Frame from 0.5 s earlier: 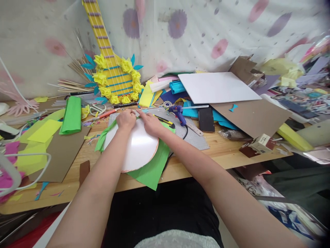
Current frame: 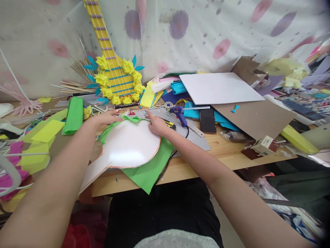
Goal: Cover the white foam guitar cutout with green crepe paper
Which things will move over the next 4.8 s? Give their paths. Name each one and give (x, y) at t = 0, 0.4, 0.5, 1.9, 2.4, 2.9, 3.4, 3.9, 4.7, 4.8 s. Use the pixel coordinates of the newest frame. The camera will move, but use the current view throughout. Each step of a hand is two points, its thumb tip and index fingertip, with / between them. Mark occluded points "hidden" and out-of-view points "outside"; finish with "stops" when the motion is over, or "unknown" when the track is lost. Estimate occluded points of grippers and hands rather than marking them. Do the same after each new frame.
green crepe paper sheet: (151, 169) (149, 169) (149, 169) (145, 174) (142, 171) (145, 168) (160, 156) (159, 148) (158, 141) (157, 143)
left hand: (122, 119)/(121, 116) (126, 127)/(120, 126) (125, 127)/(119, 126) (124, 129)/(117, 124) (125, 124)/(121, 119) (121, 123)/(116, 118) (119, 130)/(114, 127) unknown
right hand: (152, 124)/(145, 109) (143, 120)/(141, 114) (142, 120)/(139, 113) (140, 124)/(137, 117) (142, 123)/(138, 114) (152, 122)/(153, 118) (147, 113)/(146, 114) (136, 109)/(134, 108) (174, 117)/(180, 117) (172, 117)/(178, 117)

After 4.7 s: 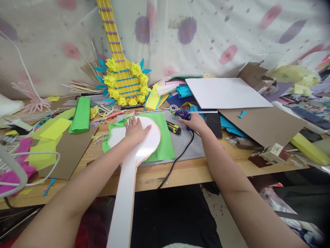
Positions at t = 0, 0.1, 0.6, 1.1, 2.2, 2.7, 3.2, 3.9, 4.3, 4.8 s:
green crepe paper sheet: (163, 143) (162, 146) (158, 149) stops
blue hot glue gun: (184, 114) (183, 115) (174, 114) (165, 110) (162, 110) (166, 110) (172, 112) (173, 115) (173, 116) (170, 112)
left hand: (150, 125)/(139, 117) (150, 126)/(141, 118) (148, 129)/(144, 118) stops
right hand: (179, 120)/(186, 120) (178, 120)/(184, 120) (170, 115)/(171, 121) (158, 110)/(164, 115) (156, 110)/(163, 115) (160, 112)/(168, 117) (166, 114)/(172, 120) (168, 118)/(174, 123) (169, 118)/(175, 124) (164, 114)/(171, 121)

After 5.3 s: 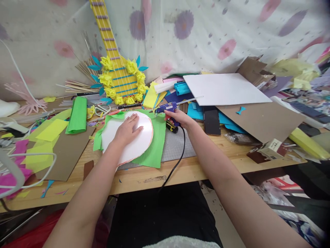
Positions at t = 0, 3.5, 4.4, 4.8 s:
blue hot glue gun: (168, 110) (175, 120) (180, 112) (180, 112)
right hand: (162, 110)/(167, 117) (173, 124)/(175, 130) (174, 123)/(177, 124) (145, 111)/(144, 111)

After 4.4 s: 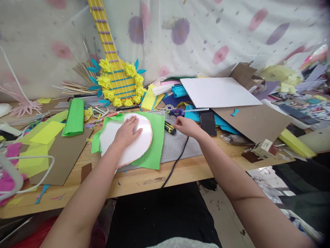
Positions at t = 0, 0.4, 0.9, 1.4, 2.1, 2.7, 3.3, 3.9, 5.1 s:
green crepe paper sheet: (155, 147) (155, 148) (155, 149) (155, 149) (155, 149) (152, 153) (153, 152) (152, 152) (149, 153)
left hand: (140, 129)/(139, 119) (141, 129)/(140, 120) (141, 129)/(141, 120) (142, 129)/(141, 121) (141, 129)/(141, 120) (134, 118)/(137, 109) (133, 118)/(136, 114) (133, 120)/(140, 117) (133, 120)/(137, 117)
right hand: (172, 125)/(175, 126) (144, 113)/(143, 113) (142, 113)/(142, 114) (141, 114)/(141, 115) (139, 113)/(138, 114) (139, 118)/(135, 112) (143, 116)/(144, 116) (141, 118)/(139, 119) unknown

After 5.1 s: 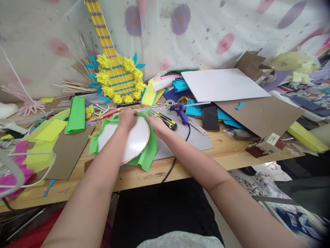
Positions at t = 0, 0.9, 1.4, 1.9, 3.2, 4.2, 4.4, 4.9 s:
green crepe paper sheet: (150, 149) (147, 157) (150, 149) (151, 149) (151, 148) (151, 150) (150, 148) (151, 140)
left hand: (134, 116)/(137, 113) (141, 115)/(144, 116) (141, 115)/(141, 115) (124, 106)/(130, 113) (121, 105)/(125, 111) (140, 114)/(140, 118) (138, 113)/(138, 118) (129, 101)/(128, 108)

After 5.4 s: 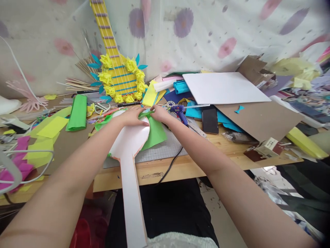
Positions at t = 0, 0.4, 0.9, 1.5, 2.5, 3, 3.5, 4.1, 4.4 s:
white foam guitar cutout: (129, 140) (133, 142) (138, 144) (138, 143) (139, 143) (139, 143) (136, 144) stops
green crepe paper sheet: (155, 134) (156, 128) (151, 122) (139, 115) (150, 120) (152, 120) stops
blue hot glue gun: (179, 111) (179, 111) (179, 111) (179, 111) (179, 111) (178, 108) (158, 105) (146, 104) (145, 104)
left hand: (148, 125)/(147, 109) (147, 120)/(140, 110) (142, 118)/(140, 116) (133, 112)/(135, 111) (134, 113)/(134, 113) (138, 115)/(135, 113) (136, 112)/(132, 110) (135, 112)/(130, 112) (136, 110)/(129, 112)
right hand: (151, 115)/(150, 111) (143, 109)/(141, 106) (139, 113)/(140, 109) (144, 115)/(144, 114) (174, 122)/(181, 125) (175, 112)/(179, 112) (154, 107)/(158, 113) (140, 106)/(148, 113) (140, 107)/(149, 113)

